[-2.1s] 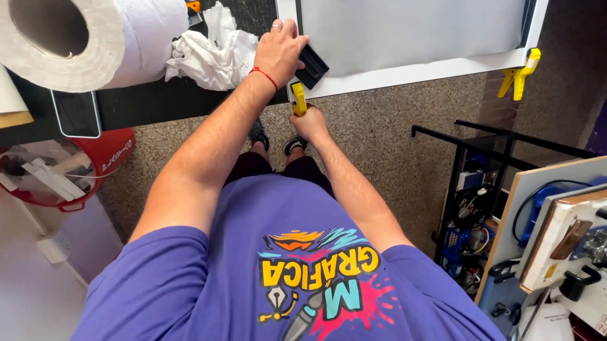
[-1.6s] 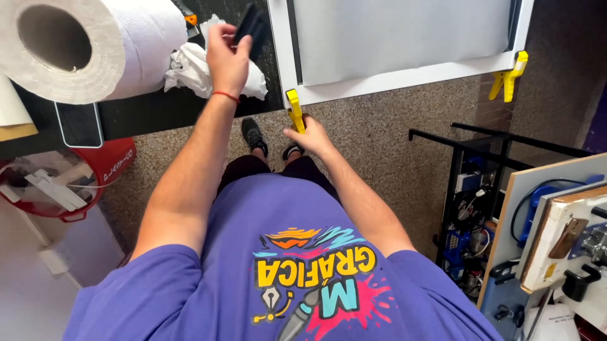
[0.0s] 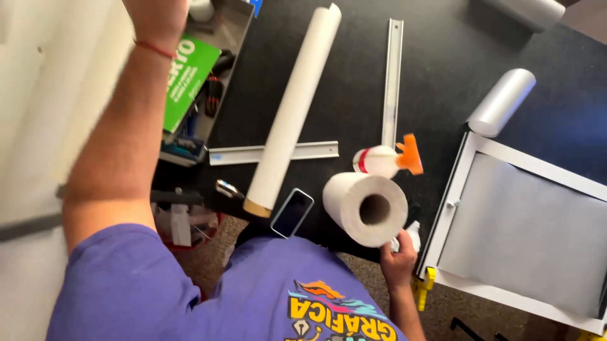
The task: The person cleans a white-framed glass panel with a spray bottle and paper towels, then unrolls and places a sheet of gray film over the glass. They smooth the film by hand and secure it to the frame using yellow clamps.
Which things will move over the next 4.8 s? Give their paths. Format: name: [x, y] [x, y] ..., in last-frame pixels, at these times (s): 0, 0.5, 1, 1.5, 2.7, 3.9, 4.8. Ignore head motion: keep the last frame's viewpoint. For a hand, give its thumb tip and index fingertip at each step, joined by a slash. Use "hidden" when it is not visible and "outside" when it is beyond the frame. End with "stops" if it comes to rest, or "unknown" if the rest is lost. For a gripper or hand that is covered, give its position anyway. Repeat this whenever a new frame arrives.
right hand: [386, 237]/[389, 231] [347, 260]/[351, 250] [350, 285]/[356, 271] outside outside outside outside

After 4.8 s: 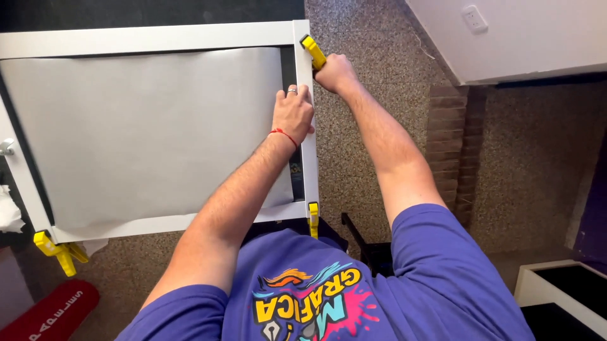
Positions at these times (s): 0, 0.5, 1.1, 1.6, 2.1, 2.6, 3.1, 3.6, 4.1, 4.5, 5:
gray film sheet: [152, 137] [152, 137] [152, 137] [157, 132] [157, 126] [167, 129] [168, 125] [166, 129] [162, 131] [157, 132] [154, 134]
left hand: [312, 132]/[304, 101] [313, 131]/[305, 101] [237, 228]/[218, 235] [130, 213]/[108, 187] [137, 209]/[114, 182] [145, 205]/[119, 178] [146, 203]/[120, 175] [145, 203]/[120, 175] [143, 205]/[117, 177] [129, 207]/[98, 179] [89, 193]/[42, 174]
right hand: [321, 72]/[323, 73] [321, 74]/[321, 72] [280, 200]/[281, 174] [263, 195]/[257, 160] [271, 194]/[266, 157] [241, 117]/[284, 86] [232, 99]/[263, 59] [225, 85]/[254, 52] [219, 86]/[238, 64] [238, 78]/[251, 34] [233, 76]/[245, 41]

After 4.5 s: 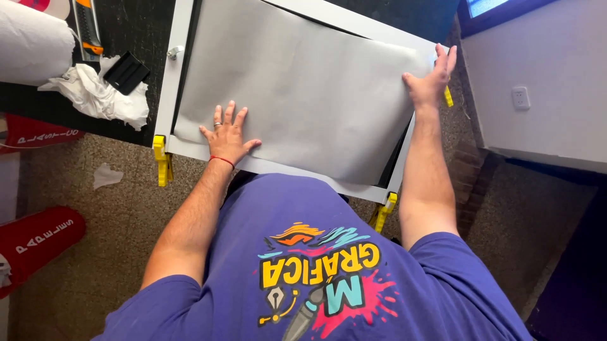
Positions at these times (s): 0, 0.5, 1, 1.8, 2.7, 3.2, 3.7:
left hand: [260, 143]/[245, 110] [239, 118]/[207, 88] [238, 119]/[206, 91] [232, 116]/[200, 96] [246, 181]/[238, 188] [173, 212]/[158, 196] [45, 240]/[45, 225]
right hand: [405, 72]/[438, 45] [403, 70]/[432, 47] [414, 78]/[424, 82] [340, 116]/[355, 91] [321, 148]/[320, 127] [196, 211]/[189, 203] [67, 220]/[60, 207]

